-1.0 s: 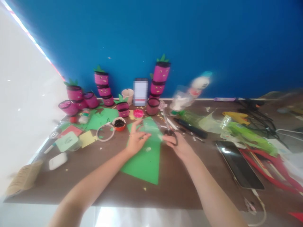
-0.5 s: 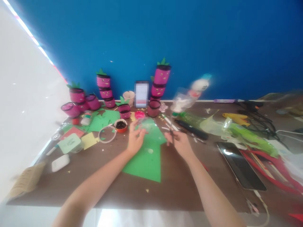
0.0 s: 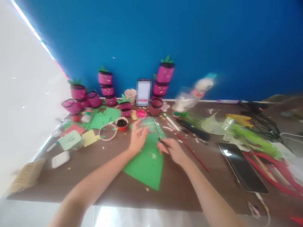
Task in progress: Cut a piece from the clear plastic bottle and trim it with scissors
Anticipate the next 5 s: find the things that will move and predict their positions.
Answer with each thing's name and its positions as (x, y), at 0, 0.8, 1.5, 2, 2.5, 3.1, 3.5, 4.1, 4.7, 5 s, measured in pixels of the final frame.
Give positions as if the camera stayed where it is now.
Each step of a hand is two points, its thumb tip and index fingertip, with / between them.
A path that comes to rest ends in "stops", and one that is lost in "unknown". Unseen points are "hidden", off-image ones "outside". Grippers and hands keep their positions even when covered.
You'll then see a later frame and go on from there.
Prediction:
black-handled scissors: (169, 134) (161, 138) (160, 137) (162, 137) (162, 137) (164, 136) stops
left hand: (147, 127)/(150, 132) (151, 131)/(150, 136) (149, 129)/(149, 133) (151, 131)/(150, 135) (150, 132)/(149, 134) (152, 134)/(151, 136) stops

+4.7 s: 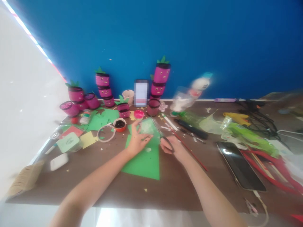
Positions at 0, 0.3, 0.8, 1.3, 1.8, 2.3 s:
black-handled scissors: (162, 136) (161, 136) (162, 136) (163, 135) (171, 132) (170, 132)
left hand: (150, 136)/(151, 136) (150, 135)/(150, 135) (150, 136)/(151, 136) (151, 137)/(152, 137) (149, 132)/(150, 135) (143, 127)/(148, 132)
right hand: (157, 139)/(165, 149) (156, 139)/(165, 149) (157, 138)/(166, 149) (158, 138)/(165, 149) (163, 132)/(164, 140) (161, 133)/(160, 136)

